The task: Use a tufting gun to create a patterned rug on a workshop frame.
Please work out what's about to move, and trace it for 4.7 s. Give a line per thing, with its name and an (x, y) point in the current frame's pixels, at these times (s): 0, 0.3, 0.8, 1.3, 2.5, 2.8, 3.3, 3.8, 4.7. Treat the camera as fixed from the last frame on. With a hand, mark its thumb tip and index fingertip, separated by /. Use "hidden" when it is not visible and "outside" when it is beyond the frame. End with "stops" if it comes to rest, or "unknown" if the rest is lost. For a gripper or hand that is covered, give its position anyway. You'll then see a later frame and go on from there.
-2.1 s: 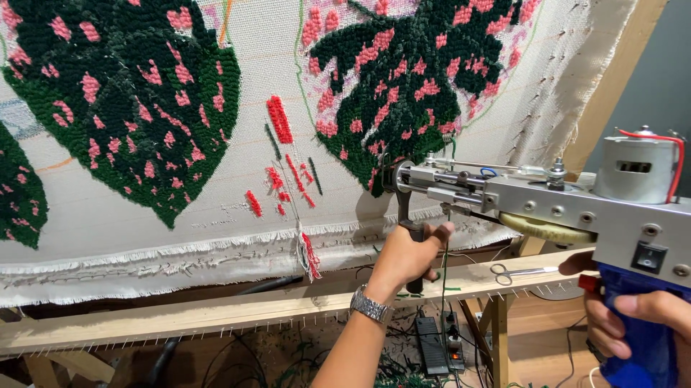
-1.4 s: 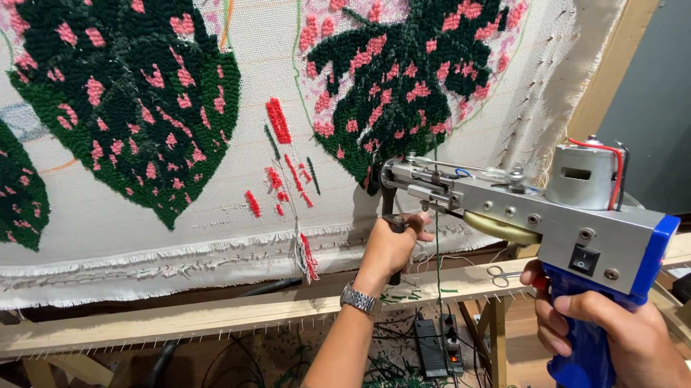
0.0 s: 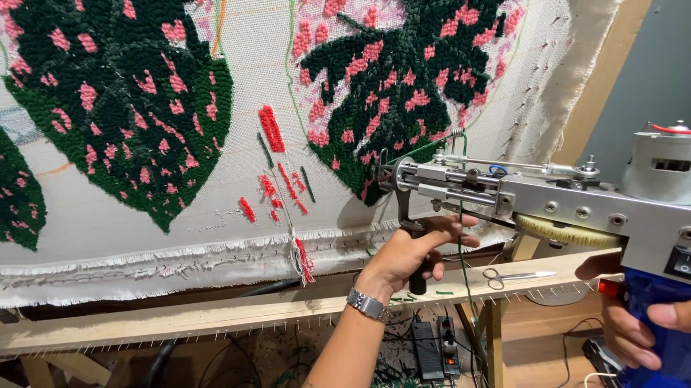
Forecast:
silver and blue tufting gun: (605, 219) (621, 215) (627, 215) (619, 219) (600, 222) (591, 224) (550, 224) (554, 220) (611, 214)
left hand: (451, 229)/(469, 222) (459, 233)/(478, 232) (464, 245)/(476, 247) (458, 241)/(472, 239) (455, 244)/(467, 244) (446, 240)/(461, 238) (436, 219)/(442, 225) (432, 212)/(437, 209) (453, 229)/(452, 202)
right hand: (641, 302)/(581, 285) (655, 306)/(661, 340) outside/(670, 331) (665, 302)/(605, 289) (638, 309)/(578, 282) (623, 315)/(574, 289) (569, 306)/(540, 284) (574, 305)/(540, 277) (634, 291)/(593, 284)

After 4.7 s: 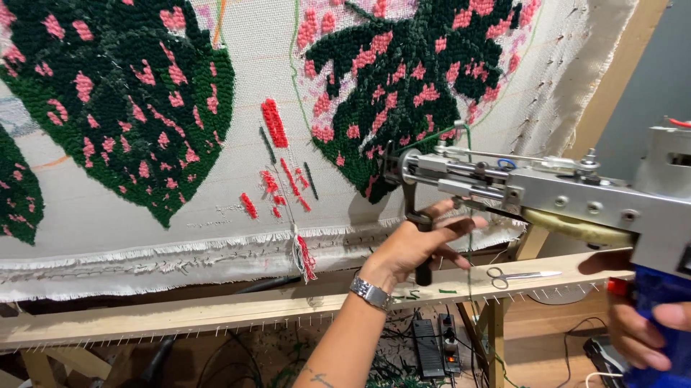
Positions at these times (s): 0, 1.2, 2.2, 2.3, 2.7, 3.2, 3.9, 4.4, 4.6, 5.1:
silver and blue tufting gun: (615, 213) (603, 215) (547, 219) (546, 219) (548, 218) (560, 212) (635, 209) (648, 196) (632, 208) (458, 249)
left hand: (454, 227)/(453, 200) (456, 229)/(474, 234) (436, 212)/(447, 218) (436, 212)/(446, 217) (435, 205)/(443, 209) (435, 199)/(445, 203) (479, 232)/(499, 228) (499, 227)/(519, 225) (468, 225)/(489, 227) (323, 242)/(338, 241)
right hand: (637, 291)/(595, 284) (648, 301)/(571, 268) (572, 303)/(538, 276) (570, 305)/(535, 278) (572, 306)/(535, 274) (583, 304)/(546, 273) unknown

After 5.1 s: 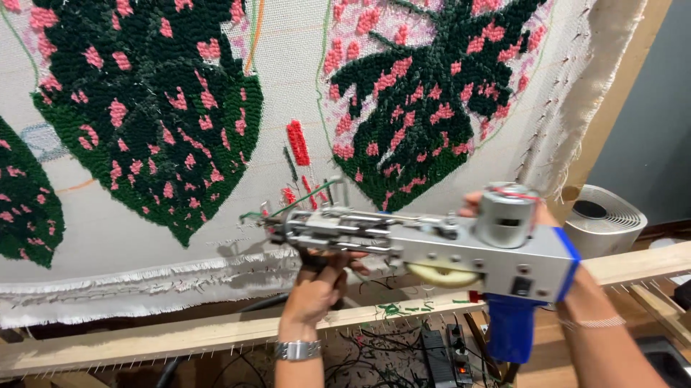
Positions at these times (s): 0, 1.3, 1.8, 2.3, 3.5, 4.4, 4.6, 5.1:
silver and blue tufting gun: (480, 262) (458, 286) (456, 284) (458, 288) (519, 234) (566, 244) (576, 243) (597, 250)
left hand: (343, 257)/(358, 256) (331, 262)/(341, 256) (331, 264)/(340, 261) (330, 262)/(340, 260) (375, 252)/(393, 257) (415, 267)/(427, 263) (426, 269)/(436, 268) (439, 275)/(450, 277)
right hand: (513, 199)/(482, 193) (401, 182)/(404, 183) (388, 179)/(393, 179) (380, 182)/(391, 182) (550, 278)/(514, 280) (589, 297)/(543, 293) (600, 296)/(553, 292) (622, 308)/(572, 299)

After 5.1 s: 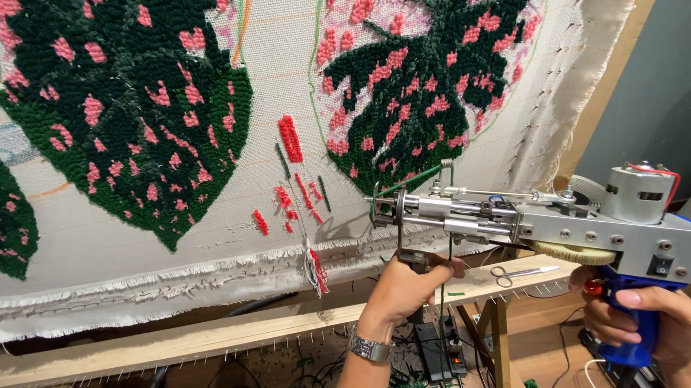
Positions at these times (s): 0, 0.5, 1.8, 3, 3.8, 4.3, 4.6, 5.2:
silver and blue tufting gun: (605, 237) (632, 238) (589, 254) (563, 255) (643, 262) (658, 264) (682, 243) (669, 229)
left hand: (452, 266)/(461, 267) (476, 247)/(468, 256) (433, 234)/(438, 252) (413, 221)/(412, 244) (491, 254)/(488, 228) (496, 255)/(484, 249) (524, 256)/(545, 251) (413, 192)/(396, 189)
right hand: (627, 292)/(576, 285) (664, 316)/(608, 294) (605, 331)/(590, 306) (565, 329)/(546, 306) (658, 343)/(616, 308) (689, 344)/(625, 310) outside/(649, 300) outside/(648, 286)

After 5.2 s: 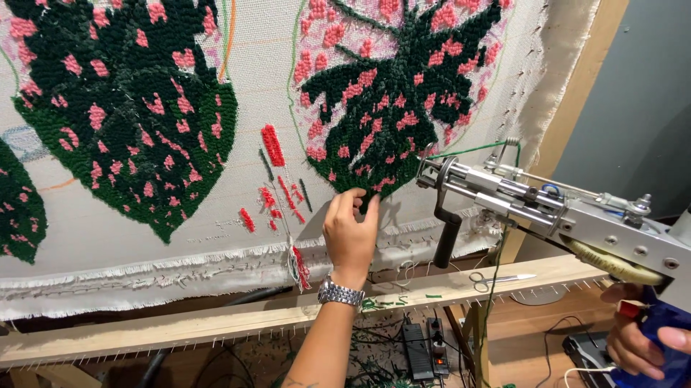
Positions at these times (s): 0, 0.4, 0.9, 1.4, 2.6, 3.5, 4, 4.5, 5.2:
silver and blue tufting gun: (621, 239) (622, 246) (613, 264) (604, 267) (576, 266) (524, 268) (495, 276) (505, 273) (535, 264)
left hand: (376, 197)/(363, 194) (386, 224)/(379, 223) (389, 204)/(374, 182) (445, 269)/(441, 232) (438, 267)/(448, 267) (414, 246)/(420, 245) (387, 238)/(370, 258) (389, 233)/(373, 255) (404, 234)/(399, 249)
right hand: (662, 326)/(601, 293) (659, 325)/(597, 298) (642, 338)/(581, 301) (637, 335)/(578, 309) (602, 335)/(559, 307) (537, 352)/(524, 326) (486, 348)/(477, 323) (499, 343)/(498, 313) (535, 340)/(525, 313)

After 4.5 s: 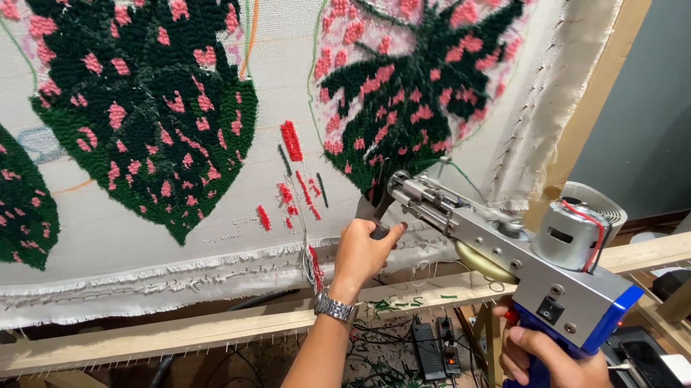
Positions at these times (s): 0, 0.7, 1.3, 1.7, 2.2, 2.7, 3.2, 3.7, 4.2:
silver and blue tufting gun: (521, 264) (552, 254) (622, 258) (633, 247) (630, 248) (628, 251) (610, 248) (591, 247) (559, 244)
left hand: (404, 225)/(387, 248) (418, 226)/(413, 241) (475, 248)/(491, 247) (484, 258)/(494, 261) (487, 258)/(492, 259) (479, 251)/(492, 256) (469, 248)/(476, 255) (470, 234)/(467, 250) (450, 223)/(454, 228)
right hand: (516, 333)/(513, 303) (552, 329)/(539, 303) (641, 338)/(593, 298) (677, 333)/(606, 296) (651, 324)/(604, 311) (654, 322)/(585, 296) (634, 328)/(577, 292) (610, 324)/(563, 296) (569, 326)/(539, 299)

